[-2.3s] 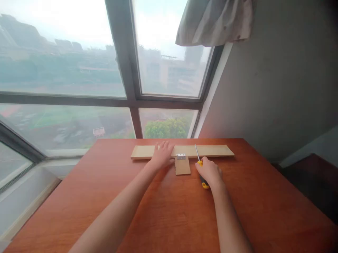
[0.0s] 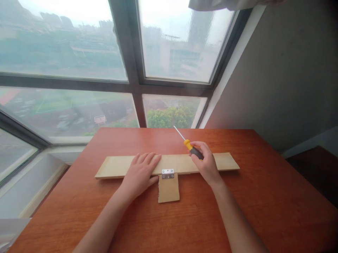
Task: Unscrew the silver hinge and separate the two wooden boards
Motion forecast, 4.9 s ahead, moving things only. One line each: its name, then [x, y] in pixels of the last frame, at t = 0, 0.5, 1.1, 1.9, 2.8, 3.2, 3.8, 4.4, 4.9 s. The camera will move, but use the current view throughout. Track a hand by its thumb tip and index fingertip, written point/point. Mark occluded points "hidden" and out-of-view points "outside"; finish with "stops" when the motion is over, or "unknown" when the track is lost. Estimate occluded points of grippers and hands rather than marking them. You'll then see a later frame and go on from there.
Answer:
yellow and black screwdriver: [190, 146] [190, 151] [199, 167] [199, 167] [196, 170] [193, 174] [192, 170] [195, 164] [194, 166]
left hand: [157, 175]/[162, 157] [156, 172]/[160, 153] [161, 172]/[165, 164] [160, 168]/[164, 161] [161, 168]/[164, 162] stops
right hand: [193, 154]/[191, 146] [199, 149]/[203, 141] [206, 164]/[217, 154] [204, 164]/[214, 153] [198, 168]/[209, 156] [188, 177]/[203, 161] [192, 172]/[208, 149] [212, 165]/[213, 146] [208, 166]/[209, 148]

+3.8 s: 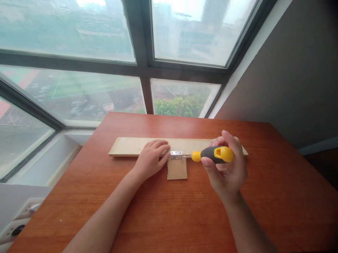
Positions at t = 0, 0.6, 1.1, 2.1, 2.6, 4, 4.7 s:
yellow and black screwdriver: [204, 155] [208, 149] [207, 151] [208, 151] [207, 153] [209, 151] [193, 141]
right hand: [204, 158]/[227, 134] [228, 152]/[233, 131] [223, 152]/[227, 133] [210, 152]/[234, 130] [213, 152]/[230, 132] [227, 154]/[235, 130] [191, 133]/[192, 125]

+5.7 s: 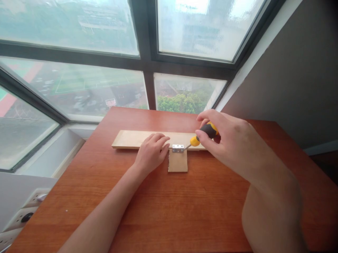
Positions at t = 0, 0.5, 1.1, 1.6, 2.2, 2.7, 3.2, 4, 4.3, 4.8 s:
yellow and black screwdriver: [199, 138] [200, 137] [198, 134] [198, 131] [199, 135] [190, 136] [190, 134] [189, 136] [187, 138] [185, 135]
left hand: [168, 144]/[170, 141] [175, 156]/[169, 164] stops
right hand: [201, 133]/[198, 124] [206, 130]/[199, 117] [200, 135]/[195, 115] [194, 133]/[198, 115] [200, 127]/[201, 121] [192, 129]/[194, 125] [190, 127]/[195, 121] [191, 130]/[187, 114] [192, 140]/[177, 118] [189, 139]/[179, 118]

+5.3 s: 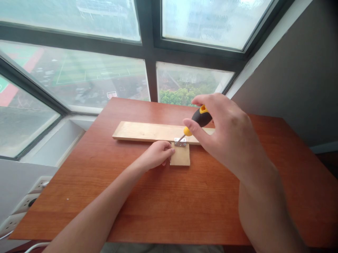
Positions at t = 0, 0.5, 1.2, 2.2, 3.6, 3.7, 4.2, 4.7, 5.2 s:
yellow and black screwdriver: [193, 125] [193, 127] [191, 125] [191, 127] [190, 130] [190, 126] [189, 126] [189, 127] [204, 125]
right hand: [193, 121]/[191, 106] [196, 119]/[192, 105] [190, 127]/[188, 105] [196, 125]/[189, 106] [196, 132]/[178, 108] [188, 128]/[184, 109] [188, 128]/[188, 111] [192, 126]/[185, 109] [209, 120]/[206, 108]

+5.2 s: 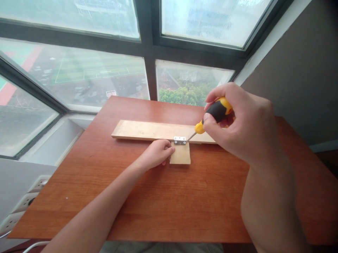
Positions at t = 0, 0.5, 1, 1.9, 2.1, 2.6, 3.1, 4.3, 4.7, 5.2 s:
left hand: [176, 149]/[169, 155] [177, 149]/[171, 155] [177, 149]/[171, 155] [176, 149]/[171, 156] [176, 149]/[171, 155] [176, 149]/[170, 156] [177, 151]/[171, 155] [180, 152]/[175, 152] [182, 149]/[177, 149] [181, 151]/[177, 145]
right hand: [210, 118]/[207, 105] [203, 116]/[200, 108] [204, 118]/[202, 105] [201, 113]/[204, 100] [204, 113]/[201, 100] [209, 120]/[198, 99] [205, 114]/[201, 98] [201, 114]/[204, 101] [204, 112]/[205, 96] [205, 111]/[207, 94]

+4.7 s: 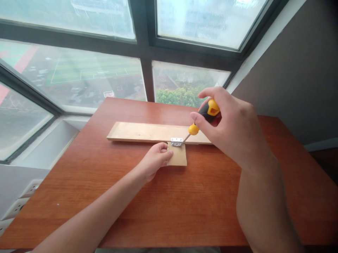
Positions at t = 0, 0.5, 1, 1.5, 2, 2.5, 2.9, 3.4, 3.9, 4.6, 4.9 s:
right hand: [197, 115]/[198, 99] [199, 114]/[200, 97] [198, 117]/[197, 101] [202, 114]/[201, 101] [201, 114]/[202, 99] [198, 115]/[200, 98] [196, 121]/[195, 96] [199, 114]/[200, 101] [201, 114]/[199, 99] [210, 122]/[192, 104] [211, 120]/[194, 103]

